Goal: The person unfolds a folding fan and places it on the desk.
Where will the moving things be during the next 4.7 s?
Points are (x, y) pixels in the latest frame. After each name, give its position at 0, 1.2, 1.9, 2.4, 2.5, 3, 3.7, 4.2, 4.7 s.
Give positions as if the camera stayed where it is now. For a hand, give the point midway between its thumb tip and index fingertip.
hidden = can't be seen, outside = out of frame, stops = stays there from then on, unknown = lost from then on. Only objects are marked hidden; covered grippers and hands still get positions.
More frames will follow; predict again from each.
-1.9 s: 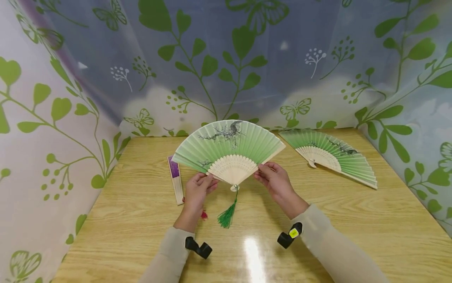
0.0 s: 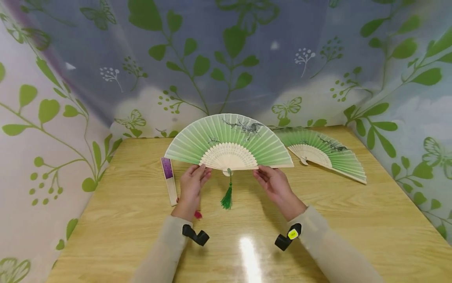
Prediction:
green folding fan with green tassel: (229, 143) (259, 164) (267, 161) (271, 160) stops
left hand: (207, 165) (230, 164) (237, 159) (239, 157) (239, 157) (238, 158) (231, 156) (223, 154) (211, 157)
right hand: (259, 165) (273, 182) (276, 180) (280, 181) (281, 181) (279, 183) (265, 176) (250, 172) (234, 168)

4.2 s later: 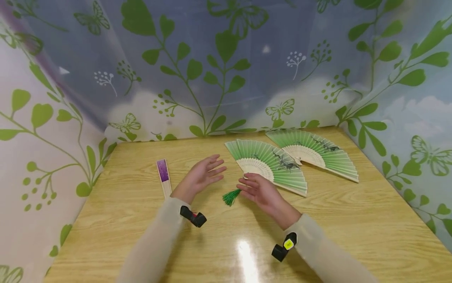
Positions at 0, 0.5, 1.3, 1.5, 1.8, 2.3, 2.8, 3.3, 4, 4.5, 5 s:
purple folding fan with pink tassel: (165, 182) (165, 182) (165, 182) (165, 182) (165, 182) (165, 182) (165, 182) (165, 182) (154, 179) stops
left hand: (218, 156) (206, 159) (181, 165) (175, 165) (166, 164) (153, 169) (153, 174) (152, 167) (166, 168) stops
right hand: (245, 173) (230, 170) (203, 169) (199, 170) (196, 168) (187, 168) (179, 171) (173, 177) (169, 191) (171, 196) (171, 196)

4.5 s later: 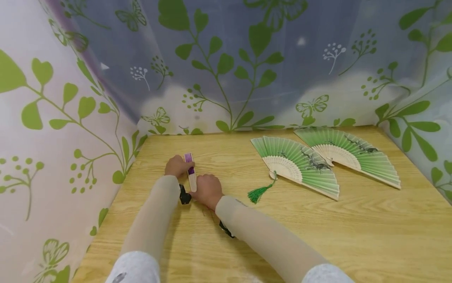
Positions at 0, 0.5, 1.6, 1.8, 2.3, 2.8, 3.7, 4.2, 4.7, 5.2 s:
purple folding fan with pink tassel: (191, 175) (193, 176) (212, 173) (217, 176) (243, 178) (255, 187) (263, 186) (259, 184) (261, 179) (261, 172)
left hand: (192, 165) (191, 165) (202, 153) (207, 154) (223, 163) (233, 171) (243, 180) (242, 180) (239, 178) (232, 173)
right hand: (197, 189) (197, 189) (212, 185) (215, 187) (225, 194) (237, 196) (247, 184) (247, 183) (254, 181) (261, 177)

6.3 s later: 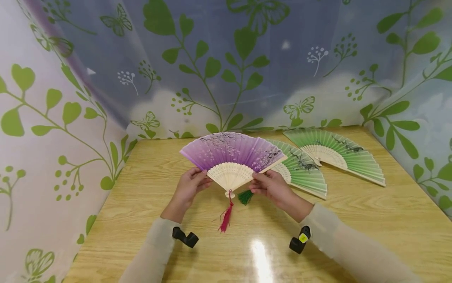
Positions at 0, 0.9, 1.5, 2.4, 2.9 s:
purple folding fan with pink tassel: (232, 160) (227, 152) (219, 156) (214, 165) (217, 171)
left hand: (208, 170) (199, 164) (191, 162) (188, 160) (191, 164)
right hand: (254, 173) (251, 170) (242, 179) (222, 193) (223, 194)

